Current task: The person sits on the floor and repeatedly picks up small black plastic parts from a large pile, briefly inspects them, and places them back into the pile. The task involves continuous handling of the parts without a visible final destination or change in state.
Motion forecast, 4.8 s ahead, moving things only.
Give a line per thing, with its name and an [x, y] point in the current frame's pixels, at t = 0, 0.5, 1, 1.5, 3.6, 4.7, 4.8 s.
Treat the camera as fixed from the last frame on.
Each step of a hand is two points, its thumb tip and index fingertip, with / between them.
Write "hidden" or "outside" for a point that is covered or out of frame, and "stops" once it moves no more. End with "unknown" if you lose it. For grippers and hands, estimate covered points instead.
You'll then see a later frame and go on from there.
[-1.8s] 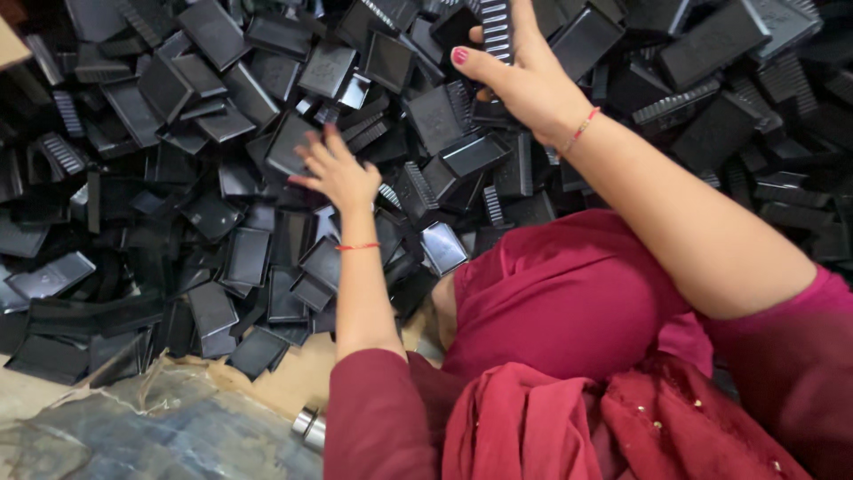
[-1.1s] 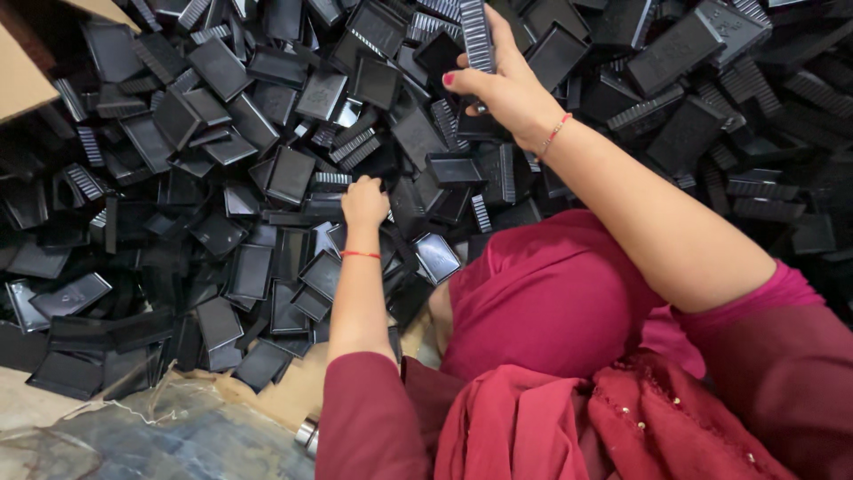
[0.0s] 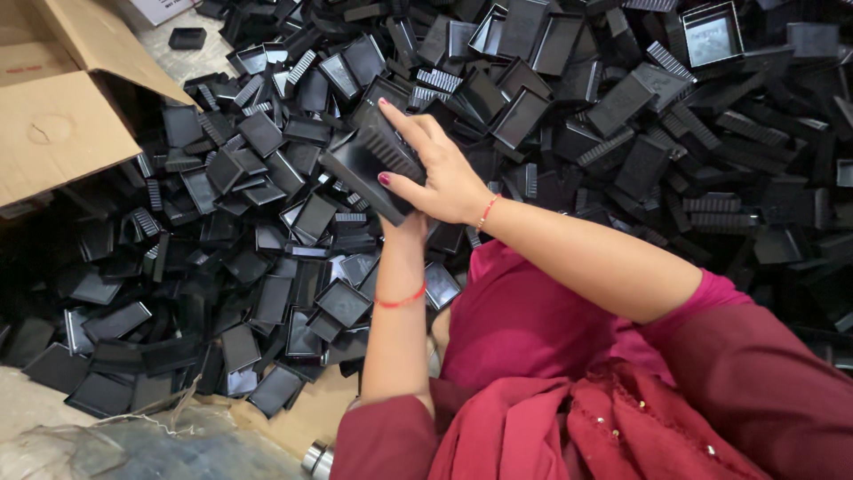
ribbed black plastic case half: [392, 140] [400, 145] [394, 158] [404, 174] hidden hidden hidden
smooth black plastic case half: [363, 179] [391, 194] [383, 185] [395, 185] hidden hidden hidden
left hand: [374, 162]/[392, 138] [360, 191]/[356, 148] [381, 180]/[369, 154] [398, 186]/[375, 158] [364, 357]/[283, 356] [379, 292]/[356, 302] [381, 288]/[362, 297]
right hand: [390, 186]/[387, 105] [398, 180]/[389, 111] [396, 182]/[381, 122] [418, 206]/[385, 141] [355, 210]/[324, 169] [400, 223]/[381, 184] [401, 223]/[383, 185]

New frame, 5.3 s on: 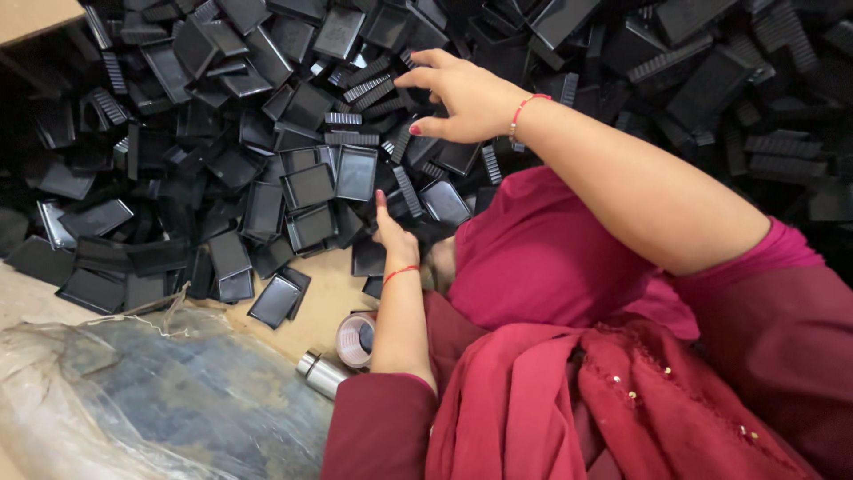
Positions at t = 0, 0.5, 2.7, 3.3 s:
smooth black plastic case half: hidden hidden [471, 63] outside
left hand: [378, 187]/[377, 208] [336, 161]/[350, 162] [471, 83]/[454, 44] [481, 0]/outside
right hand: [417, 132]/[397, 79] [389, 133]/[357, 73] outside outside

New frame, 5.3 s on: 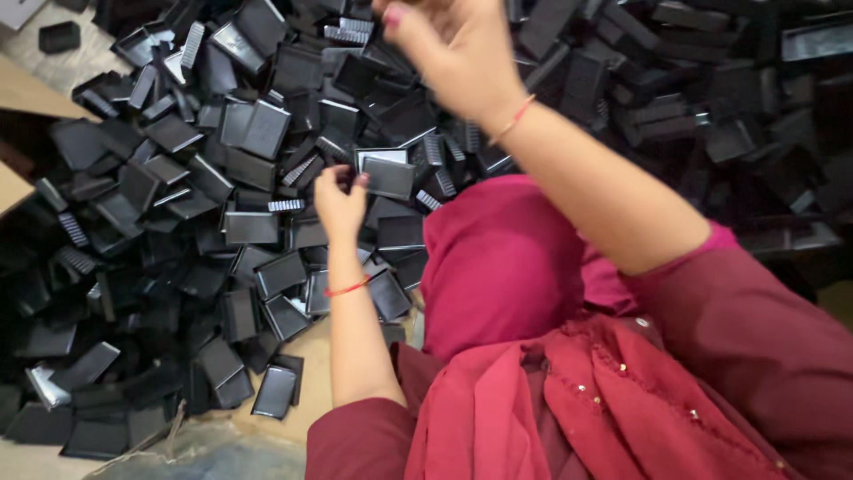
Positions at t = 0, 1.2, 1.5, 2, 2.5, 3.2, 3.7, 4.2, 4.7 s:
ribbed black plastic case half: hidden [384, 120] [396, 111] [394, 60] [385, 61] [359, 101] [357, 97] [352, 122] [357, 162]
smooth black plastic case half: hidden hidden hidden [371, 108] [371, 108] [354, 121] [353, 119] [351, 142] [359, 175]
left hand: [366, 174]/[345, 166] [383, 136]/[384, 118] [397, 133]/[370, 93] [383, 117]/[373, 102] [348, 93]/[352, 60] [360, 118]/[343, 83] [367, 123]/[323, 69] [364, 139]/[323, 96] [241, 148]/[306, 147]
right hand: [395, 9]/outside [388, 108]/[387, 53] [403, 104]/[382, 90] [407, 74]/[392, 36] [408, 88]/[383, 34] [396, 127]/[359, 80] [401, 111]/[358, 73] [400, 136]/[356, 108] [391, 191]/[356, 139]

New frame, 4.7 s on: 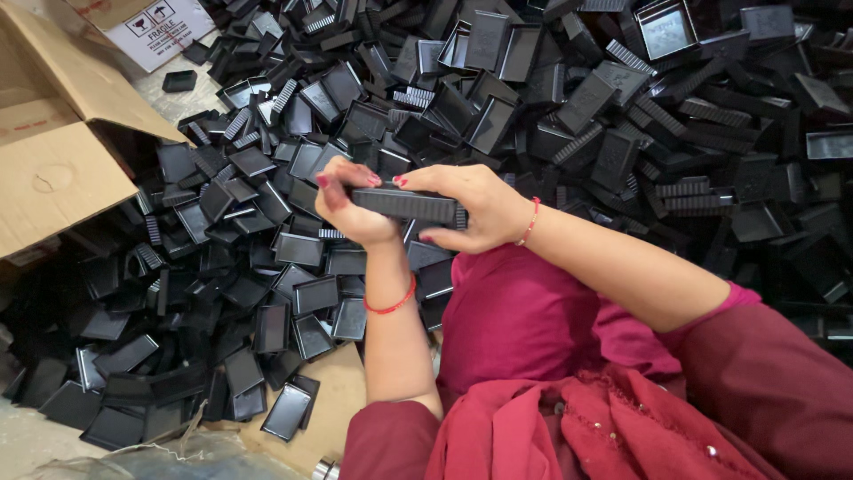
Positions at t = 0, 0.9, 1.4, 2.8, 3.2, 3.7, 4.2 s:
ribbed black plastic case half: hidden hidden hidden [473, 84] [442, 108] [422, 116] [406, 151]
smooth black plastic case half: hidden hidden hidden [455, 188] [414, 154] [413, 165] [404, 172]
left hand: [314, 180]/[364, 188] [306, 209]/[322, 210] [423, 281]/[399, 267] [475, 220]/[458, 196] [396, 163]/[389, 140] [375, 157]/[388, 132] [392, 164]/[388, 142]

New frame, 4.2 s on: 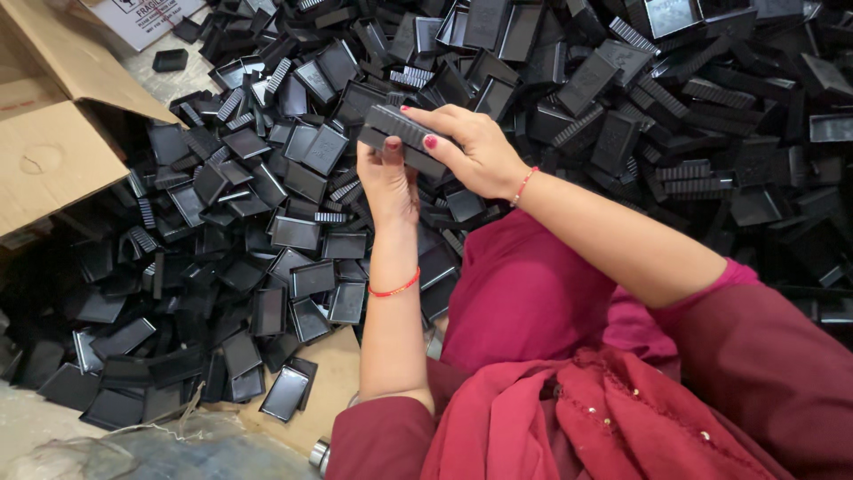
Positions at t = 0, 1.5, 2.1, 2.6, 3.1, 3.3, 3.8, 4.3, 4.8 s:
ribbed black plastic case half: [404, 129] [394, 150] [450, 134] hidden hidden hidden hidden hidden hidden
smooth black plastic case half: [401, 152] [393, 160] [446, 153] hidden hidden hidden hidden hidden hidden
ribbed black plastic case half: hidden hidden hidden hidden hidden hidden [375, 126] [441, 117] [426, 122]
left hand: [389, 143]/[385, 121] [385, 161]/[365, 132] [295, 198]/[345, 156] [280, 201]/[315, 184] [392, 247]/[375, 241] [427, 260]/[407, 234] [388, 159]/[378, 153] [426, 276]/[373, 263] [457, 290]/[392, 285]
right hand: [428, 144]/[405, 111] [419, 188]/[387, 131] [489, 155]/[495, 121] unknown

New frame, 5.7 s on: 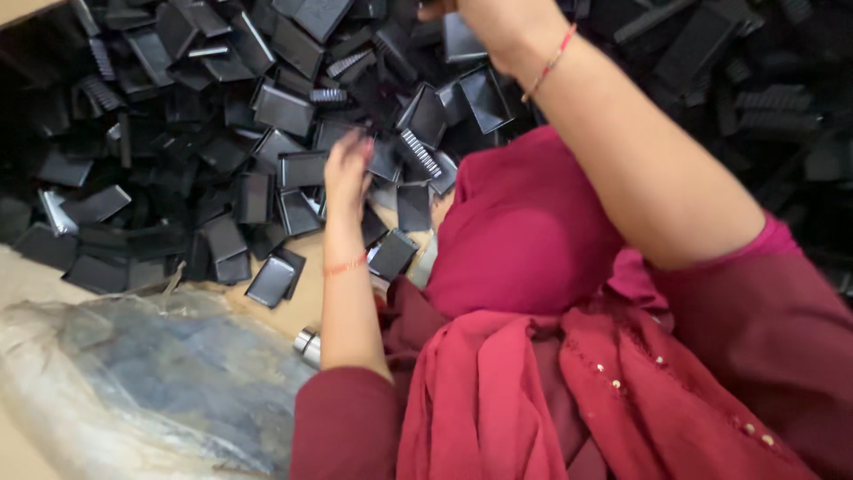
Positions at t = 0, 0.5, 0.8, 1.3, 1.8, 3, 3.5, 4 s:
ribbed black plastic case half: hidden hidden hidden [423, 6] [378, 37] hidden hidden hidden
smooth black plastic case half: hidden [442, 177] [442, 177] [397, 119] [374, 80] hidden hidden hidden
left hand: [367, 145]/[361, 130] [425, 221]/[401, 205] [424, 208]/[394, 185] [390, 120]/[379, 100] [373, 82]/[357, 34] [320, 104]/[352, 77] [318, 169]/[305, 163] [409, 255]/[374, 218]

